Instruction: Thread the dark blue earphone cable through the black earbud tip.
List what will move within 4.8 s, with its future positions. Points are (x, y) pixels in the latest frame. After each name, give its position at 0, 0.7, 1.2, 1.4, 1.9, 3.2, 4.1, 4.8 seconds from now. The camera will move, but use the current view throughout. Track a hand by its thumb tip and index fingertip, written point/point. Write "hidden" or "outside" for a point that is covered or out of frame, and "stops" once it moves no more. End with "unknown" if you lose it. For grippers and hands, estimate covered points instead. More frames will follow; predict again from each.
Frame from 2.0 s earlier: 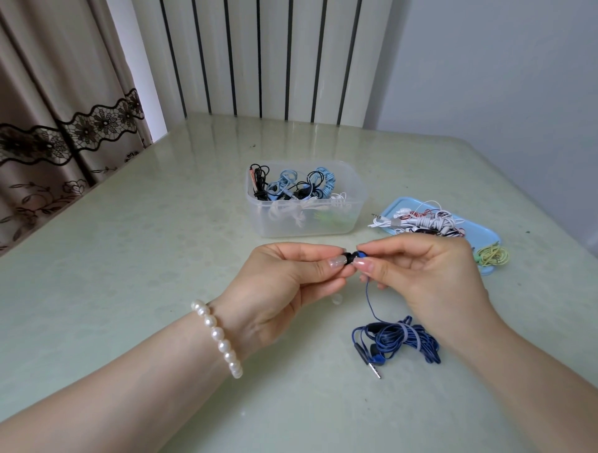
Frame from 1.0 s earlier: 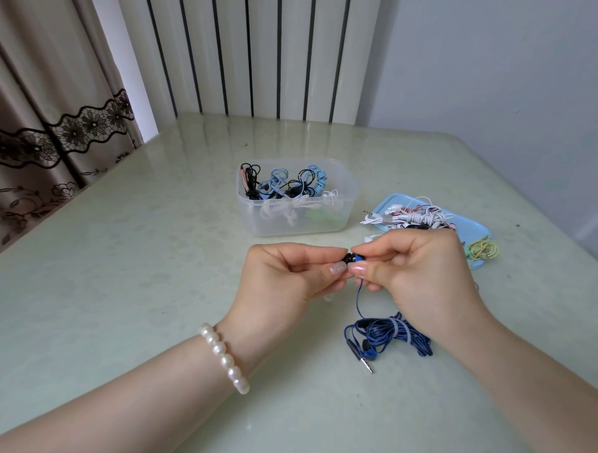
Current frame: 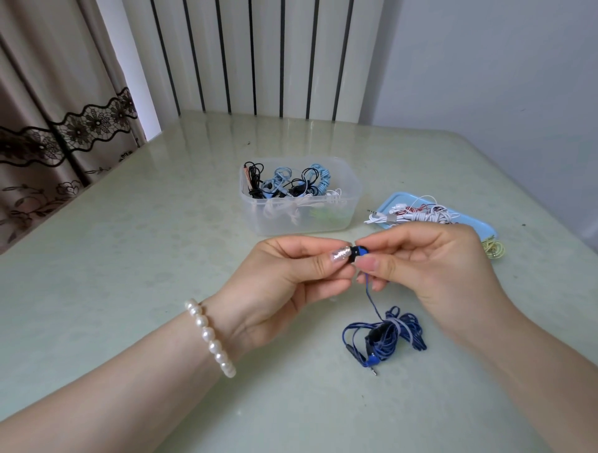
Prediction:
dark blue earphones: (383, 332) (366, 332) (364, 333) (362, 332) (360, 331) (364, 330) (347, 147) (322, 181)
black earbud tip: (353, 253) (354, 265) (350, 246) (352, 247) (349, 244) (362, 249) (361, 45) (334, 175)
left hand: (345, 269)/(360, 261) (352, 271)/(355, 259) (351, 261)/(357, 241) (346, 257)/(358, 246) (339, 254)/(358, 245) (350, 263)/(374, 259) (326, 240)/(335, 242) (317, 248)/(321, 252)
right hand: (360, 267)/(352, 249) (364, 280)/(351, 276) (365, 263)/(355, 249) (353, 264)/(355, 245) (358, 261)/(358, 237) (358, 256)/(367, 252) (364, 51)/(367, 46) (337, 174)/(336, 169)

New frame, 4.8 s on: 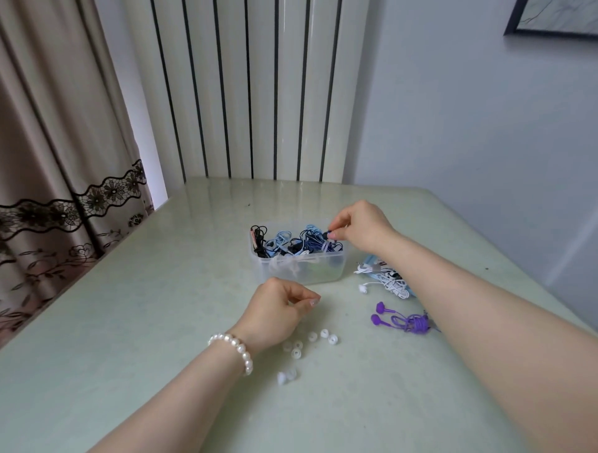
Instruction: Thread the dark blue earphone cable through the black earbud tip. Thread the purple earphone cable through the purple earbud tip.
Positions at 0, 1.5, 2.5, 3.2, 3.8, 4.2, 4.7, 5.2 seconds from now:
purple earphones: (411, 322) (390, 325) (390, 337) (381, 338) (372, 342) (374, 346) (368, 350) (371, 346)
translucent earbud tip: hidden hidden (303, 357) (332, 320) (353, 313) stops
left hand: (317, 298)/(320, 302) (291, 317)/(293, 314) (305, 354)/(311, 353) (334, 330)/(335, 317) (346, 323)/(351, 305) (346, 323)/(347, 314) stops
right hand: (328, 234)/(328, 230) (377, 291)/(369, 292) (368, 300)/(363, 303) (361, 308)/(354, 307) (379, 315)/(354, 300) (369, 315)/(356, 306) (357, 319)/(350, 311) (359, 313)/(353, 307)

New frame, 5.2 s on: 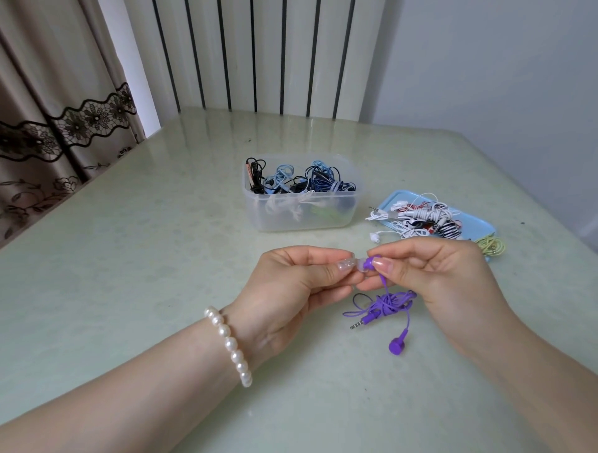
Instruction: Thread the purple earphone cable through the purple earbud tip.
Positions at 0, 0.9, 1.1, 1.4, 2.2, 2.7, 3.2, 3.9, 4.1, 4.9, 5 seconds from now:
purple earphones: (386, 305) (387, 301) (386, 300) (385, 295) (377, 292) (384, 296) (380, 290) (392, 304) (390, 307) (350, 297) (375, 292)
translucent earbud tip: (360, 265) (368, 259) (368, 257) (367, 251) (360, 257) (368, 262) (364, 252) (375, 256) (373, 257) (344, 247) (353, 251)
left hand: (354, 270)/(356, 263) (364, 272)/(374, 267) (366, 272)/(375, 265) (363, 266)/(372, 258) (360, 270)/(362, 260) (366, 277)/(368, 266) (371, 274)/(379, 263) (381, 265)/(380, 251) (382, 260)/(380, 247) (348, 257)/(347, 244) (356, 263)/(357, 248)
right hand: (370, 263)/(365, 255) (372, 257)/(370, 250) (372, 256)/(373, 249) (373, 254)/(374, 243) (373, 265)/(364, 252) (370, 261)/(372, 254) (366, 252)/(368, 241) (395, 262)/(379, 264) (385, 263)/(369, 268) (327, 333)/(327, 271) (327, 313)/(336, 287)

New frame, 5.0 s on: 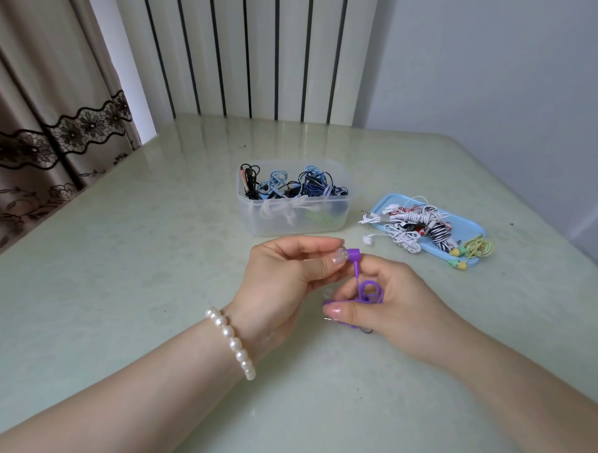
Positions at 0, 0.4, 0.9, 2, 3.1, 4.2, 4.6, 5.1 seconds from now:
purple earphones: (365, 293) (375, 303) (381, 303) (392, 296) (391, 290) (388, 290) (387, 289) (380, 292)
translucent earbud tip: (344, 254) (343, 250) (351, 248) (360, 243) hidden hidden hidden hidden
translucent earbud tip: hidden hidden hidden hidden hidden (290, 268) (311, 252) (337, 263)
left hand: (346, 265)/(347, 251) (349, 264)/(349, 247) (347, 260)/(353, 248) (344, 255)/(354, 237) (282, 246)/(289, 237) (291, 266)/(295, 267) (311, 255)/(313, 249) (328, 272)/(337, 260)
right hand: (319, 315)/(327, 289) (347, 293)/(342, 282) (360, 285)/(349, 285) (370, 249)/(365, 275) (376, 260)/(358, 256) (373, 261)/(357, 257) (370, 264)/(356, 259) (361, 262)/(349, 253)

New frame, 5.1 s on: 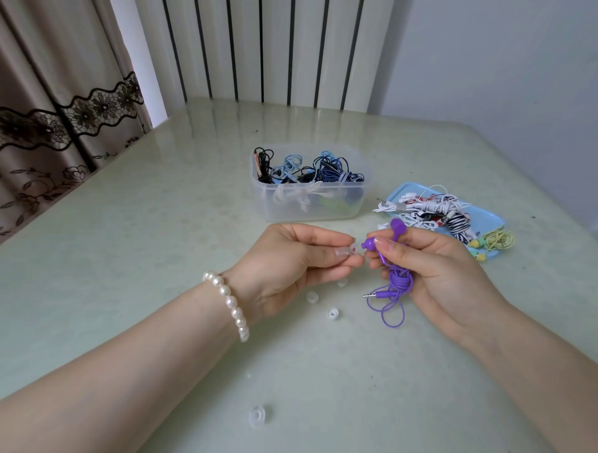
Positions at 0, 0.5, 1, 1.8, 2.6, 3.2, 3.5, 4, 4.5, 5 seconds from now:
purple earphones: (398, 280) (398, 285) (401, 288) (400, 277) (409, 278) (409, 283) (408, 284) (413, 256) (412, 273) (413, 274)
translucent earbud tip: hidden hidden hidden (390, 221) hidden hidden (392, 224) (394, 225) (398, 222) (402, 219)
translucent earbud tip: (353, 250) (356, 255) (360, 255) (367, 241) (367, 239) (373, 246) (373, 247) (372, 234) stops
left hand: (344, 259)/(353, 247) (350, 263)/(355, 254) (352, 263)/(359, 255) (359, 253)/(367, 236) (363, 250)/(363, 239) (367, 256)/(372, 245) (366, 258)/(371, 247) (371, 248)/(376, 228) (370, 246)/(366, 225) (385, 245)/(386, 227)
right hand: (379, 249)/(366, 240) (367, 253)/(362, 247) (367, 253)/(365, 250) (373, 241)/(371, 235) (378, 242)/(372, 234) (377, 245)/(379, 243) (376, 246)/(377, 245) (385, 228)/(374, 236) (380, 236)/(375, 232) (386, 241)/(370, 242)

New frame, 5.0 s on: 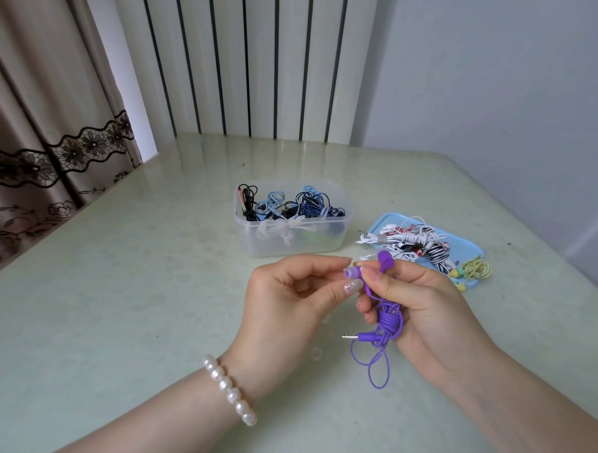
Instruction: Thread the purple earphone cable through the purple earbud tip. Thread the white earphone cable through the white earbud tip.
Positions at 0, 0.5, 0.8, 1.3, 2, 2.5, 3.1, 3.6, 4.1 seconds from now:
purple earphones: (388, 316) (379, 318) (382, 319) (389, 330) (361, 323) (299, 149) (266, 212) (273, 202) (273, 202)
translucent earbud tip: (377, 258) (381, 256) (376, 259) (368, 264) (353, 276) hidden hidden hidden hidden
translucent earbud tip: (350, 273) (346, 273) (351, 274) (351, 284) (333, 276) hidden hidden hidden hidden
left hand: (361, 286)/(361, 268) (345, 274)/(363, 282) (347, 283)/(361, 281) (352, 296)/(356, 290) (336, 282)/(342, 280) (259, 228)/(265, 233) (255, 237)/(260, 239) (250, 400)/(260, 371) outside
right hand: (363, 281)/(347, 282) (360, 283)/(351, 273) (360, 282)/(343, 278) (358, 291)/(347, 287) (343, 294)/(325, 279) (284, 134)/(279, 120) (264, 200)/(263, 206) (325, 191)/(320, 183) (398, 238)/(393, 235)

